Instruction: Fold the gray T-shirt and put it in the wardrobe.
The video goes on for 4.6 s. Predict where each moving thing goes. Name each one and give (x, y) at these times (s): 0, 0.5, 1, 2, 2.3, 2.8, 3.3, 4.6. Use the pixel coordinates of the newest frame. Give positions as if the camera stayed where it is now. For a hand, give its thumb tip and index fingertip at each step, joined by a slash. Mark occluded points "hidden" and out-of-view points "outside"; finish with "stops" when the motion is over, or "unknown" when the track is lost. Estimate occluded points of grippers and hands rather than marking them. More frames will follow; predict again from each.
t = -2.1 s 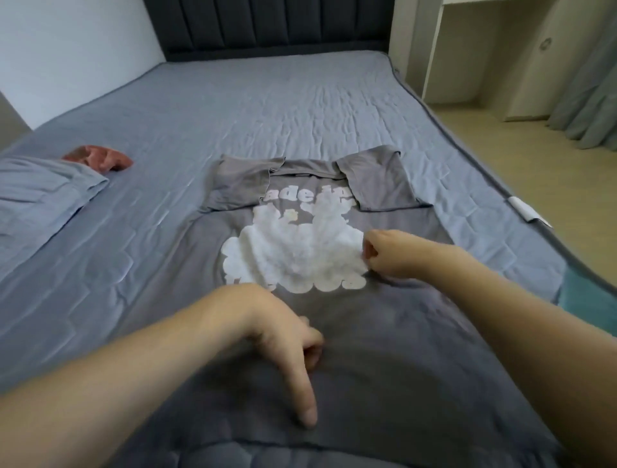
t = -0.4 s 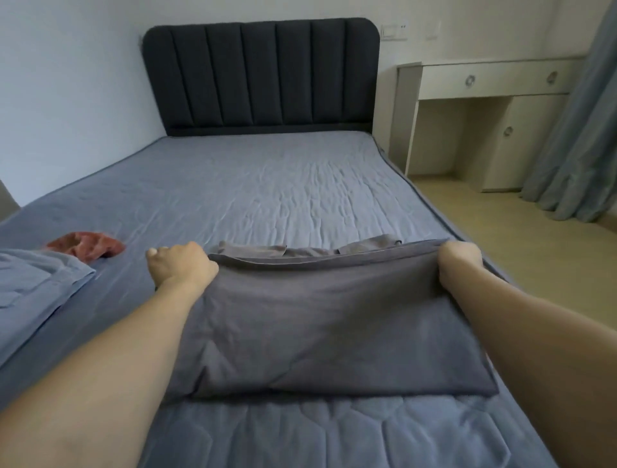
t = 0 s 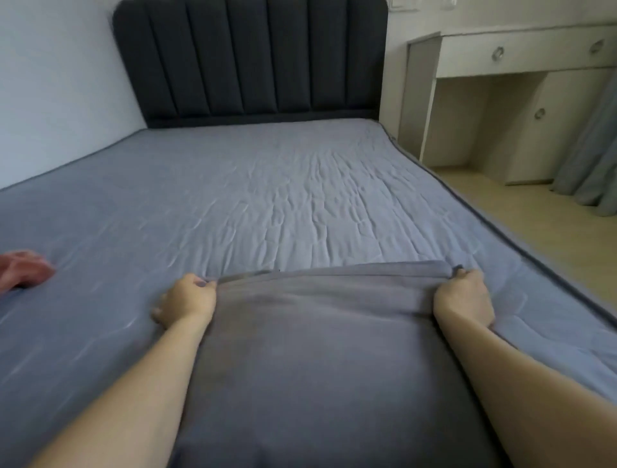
gray printed T-shirt: (323, 362) (327, 362) (333, 376) (217, 319) (89, 138) (329, 433) outside (199, 456)
left hand: (212, 284)/(204, 287) (204, 267)/(195, 270) (335, 329)/(324, 291) (107, 335)/(110, 341) outside unknown
right hand: (466, 267)/(463, 279) (470, 263)/(473, 261) (366, 279)/(360, 259) (162, 210)/(184, 213) outside outside/(568, 88) (407, 304)/(410, 311) (268, 385)/(281, 336)

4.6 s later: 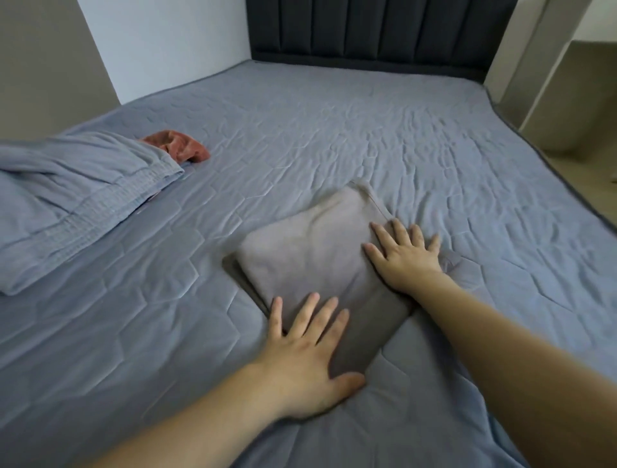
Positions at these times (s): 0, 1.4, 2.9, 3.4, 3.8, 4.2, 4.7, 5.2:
gray printed T-shirt: (323, 265) (339, 267) hidden hidden hidden hidden hidden hidden
left hand: (363, 370)/(345, 305) (242, 241)/(243, 246) unknown
right hand: (365, 245)/(373, 226) (345, 169)/(365, 171) unknown

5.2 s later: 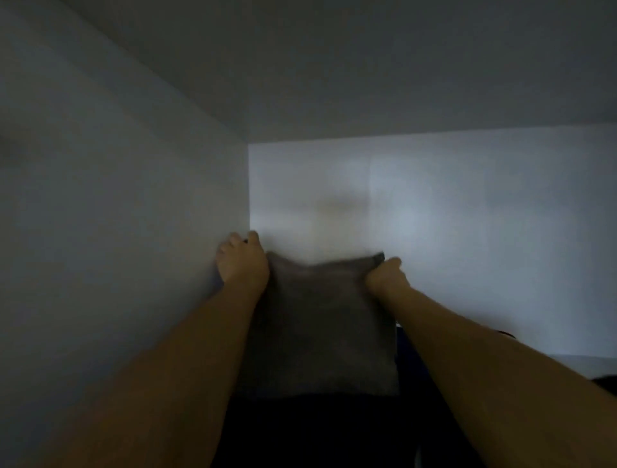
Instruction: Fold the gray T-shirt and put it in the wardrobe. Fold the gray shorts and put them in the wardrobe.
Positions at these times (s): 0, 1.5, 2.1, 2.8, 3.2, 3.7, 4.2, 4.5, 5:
gray printed T-shirt: (323, 328) (244, 366) (244, 366) hidden hidden hidden hidden hidden hidden
left hand: (253, 250)/(249, 241) (413, 304)/(389, 280) unknown
right hand: (377, 265)/(394, 262) (503, 321)/(514, 291) unknown

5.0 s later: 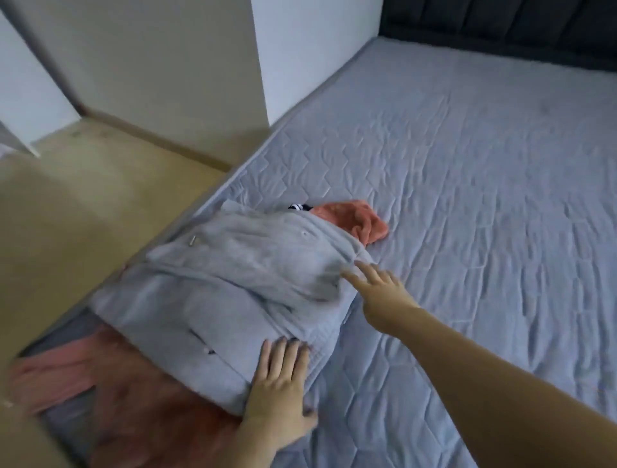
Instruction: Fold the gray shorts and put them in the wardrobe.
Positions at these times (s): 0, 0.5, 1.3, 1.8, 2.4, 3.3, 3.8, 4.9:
light gray shorts: (236, 294) (248, 302) (504, 442) hidden outside (525, 443) outside outside
left hand: (317, 422)/(302, 364) (304, 393)/(305, 349) (387, 375)/(388, 328) unknown
right hand: (369, 303)/(343, 267) (342, 284)/(335, 268) outside unknown

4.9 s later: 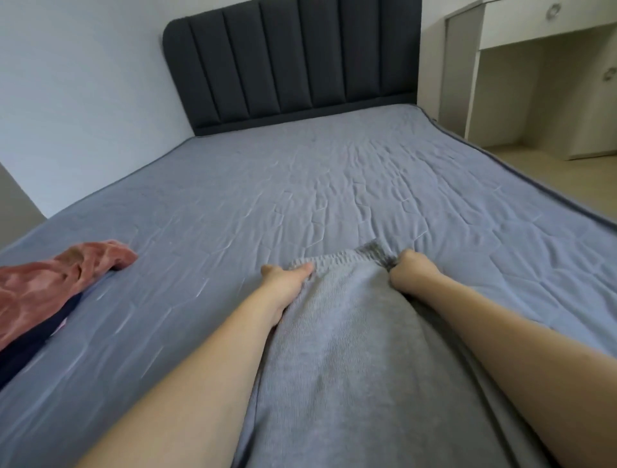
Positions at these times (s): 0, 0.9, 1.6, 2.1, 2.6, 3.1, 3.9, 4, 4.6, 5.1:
light gray shorts: (366, 367) (261, 253) outside (306, 432) outside (310, 381) (324, 359) (316, 360) hidden hidden
left hand: (314, 262)/(280, 271) outside/(119, 30) outside outside outside (230, 327)/(236, 318) (266, 295)/(232, 306) (267, 295)/(250, 302) unknown
right hand: (398, 273)/(401, 270) outside outside outside outside (322, 272)/(335, 259) (334, 274)/(368, 276) (312, 272)/(336, 270) unknown

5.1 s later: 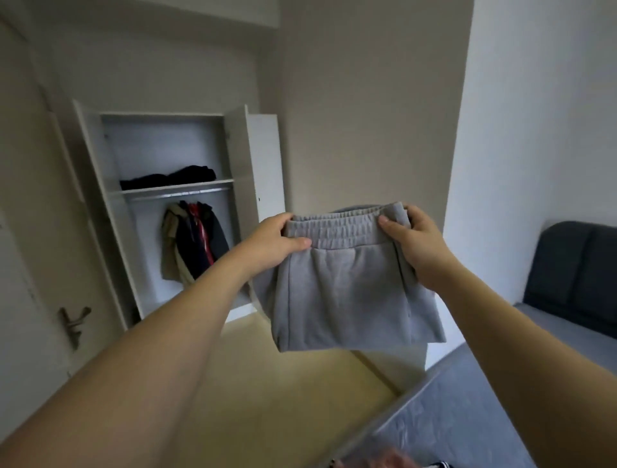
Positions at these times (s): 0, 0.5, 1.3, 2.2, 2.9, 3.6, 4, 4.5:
light gray shorts: (349, 285) (224, 219) (189, 192) (155, 151) (151, 172) (152, 183) stops
left hand: (312, 241)/(310, 230) (204, 195)/(204, 181) (175, 179)/(177, 181) (141, 140)/(137, 135) (138, 162)/(134, 161) (144, 177)/(140, 176) (144, 169)/(139, 167) (170, 154)/(167, 150)
right hand: (379, 218)/(381, 218) (245, 184)/(249, 179) (200, 174)/(202, 175) (162, 137)/(162, 136) (156, 163)/(157, 163) (160, 175)/(163, 175) (158, 164)/(161, 163) (184, 155)/(187, 151)

